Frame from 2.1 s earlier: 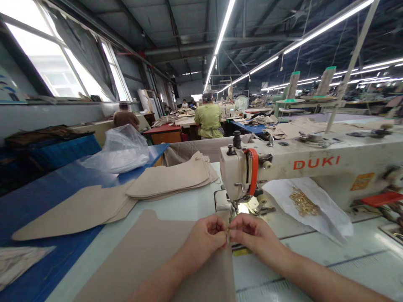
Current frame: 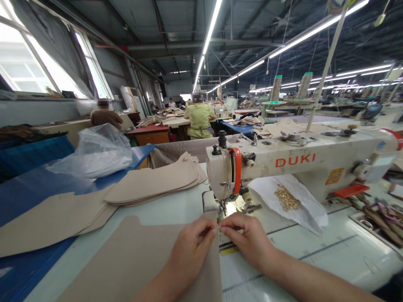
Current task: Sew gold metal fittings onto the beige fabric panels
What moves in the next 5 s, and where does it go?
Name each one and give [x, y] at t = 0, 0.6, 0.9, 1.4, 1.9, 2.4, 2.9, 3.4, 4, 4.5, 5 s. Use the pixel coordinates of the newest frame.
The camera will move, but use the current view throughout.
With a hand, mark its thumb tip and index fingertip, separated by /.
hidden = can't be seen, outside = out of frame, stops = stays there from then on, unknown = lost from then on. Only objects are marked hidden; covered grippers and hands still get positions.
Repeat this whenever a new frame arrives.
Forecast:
beige fabric panel: [148, 267] [145, 271] [145, 288] outside [154, 301] [157, 298] [159, 295] [159, 292] [165, 284] [163, 286] [157, 290]
left hand: [214, 230]/[219, 234] [208, 234]/[212, 221] [202, 243]/[206, 229] [210, 239]/[217, 239] [213, 233]/[218, 242] [214, 233]/[219, 240] [214, 233]/[220, 239] [214, 232]/[218, 240] [219, 230]/[221, 237] [217, 233]/[222, 238] [215, 235]/[223, 236]
right hand: [222, 229]/[219, 233] [228, 233]/[225, 240] [225, 232]/[223, 239] [221, 232]/[221, 238] [223, 226]/[221, 230] [228, 234]/[223, 238] [239, 254]/[237, 253] [226, 258]/[227, 257] [226, 260]/[230, 261] [225, 250]/[225, 251] [224, 253]/[226, 252]

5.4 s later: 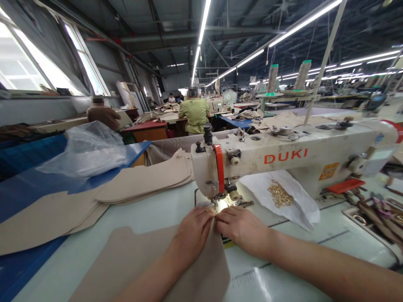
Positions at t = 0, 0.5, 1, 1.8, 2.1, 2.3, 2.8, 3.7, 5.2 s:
beige fabric panel: [156, 265] [163, 249] [163, 250] [160, 250] [159, 249] [160, 249] [160, 250] [65, 220] outside
left hand: [211, 217]/[218, 218] [210, 210]/[217, 211] [211, 210]/[217, 211] [209, 221]/[214, 211] [209, 219]/[215, 211] [209, 219]/[216, 211] [208, 220]/[214, 211] [21, 266]/[59, 234] outside
right hand: [219, 233]/[221, 232] [220, 225]/[219, 223] [220, 225]/[219, 223] [219, 233]/[221, 232] [220, 231]/[220, 230] [219, 230]/[219, 230] [219, 231]/[219, 232] [209, 253]/[199, 242] [215, 246]/[208, 251]

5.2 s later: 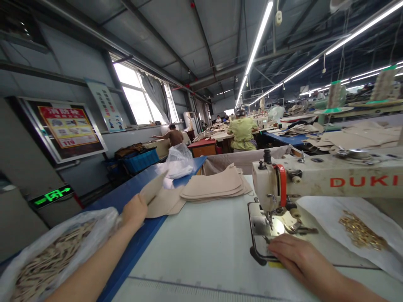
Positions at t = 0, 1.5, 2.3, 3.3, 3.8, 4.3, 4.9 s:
beige fabric panel: [153, 186] [155, 202] stops
beige fabric panel: [213, 185] [211, 280] [215, 282] [265, 256] stops
right hand: [275, 253]/[267, 256] [269, 275]/[249, 265] [265, 271]/[246, 265] [292, 238]/[286, 240] [333, 219]/[337, 215] [329, 211]/[332, 209] [298, 232]/[294, 234]

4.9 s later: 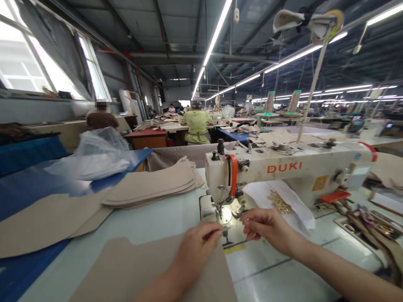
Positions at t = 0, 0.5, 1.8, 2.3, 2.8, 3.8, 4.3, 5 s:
gold metal fitting: [242, 220] [225, 225] [220, 225] [219, 228] stops
small beige fabric tab: [223, 228] [220, 228] hidden hidden [215, 232] [215, 231] [216, 233] [215, 229]
right hand: [244, 221]/[239, 223] [228, 225]/[226, 224] [219, 230]/[219, 228] [221, 223]/[217, 222] [220, 229]/[219, 229] [223, 233]/[223, 234] [220, 233]/[220, 227] [220, 229]/[219, 235]

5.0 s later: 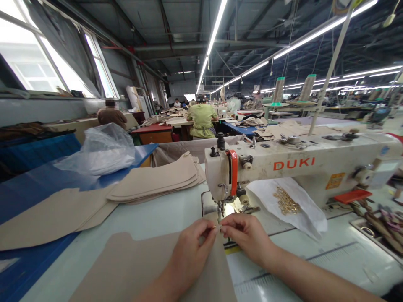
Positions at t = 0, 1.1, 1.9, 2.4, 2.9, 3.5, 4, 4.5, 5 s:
beige fabric panel: [151, 270] [150, 287] [153, 292] [148, 301] [153, 295] [155, 290] [158, 285] [158, 274] [160, 265]
left hand: [215, 230]/[219, 237] [202, 245]/[210, 225] [214, 232]/[218, 238] [213, 233]/[218, 240] [212, 233]/[218, 240] [213, 230]/[218, 238] stops

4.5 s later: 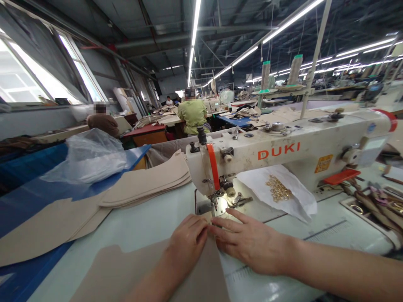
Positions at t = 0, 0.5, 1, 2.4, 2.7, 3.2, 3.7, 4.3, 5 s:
beige fabric panel: [148, 275] [150, 266] [152, 265] [145, 262] [144, 271] [147, 276] [147, 271] stops
right hand: [231, 254]/[219, 246] [229, 257]/[217, 245] [230, 265]/[220, 245] [223, 267]/[219, 252] [223, 268]/[223, 262] [223, 272]/[227, 267] [214, 257]/[221, 259] stops

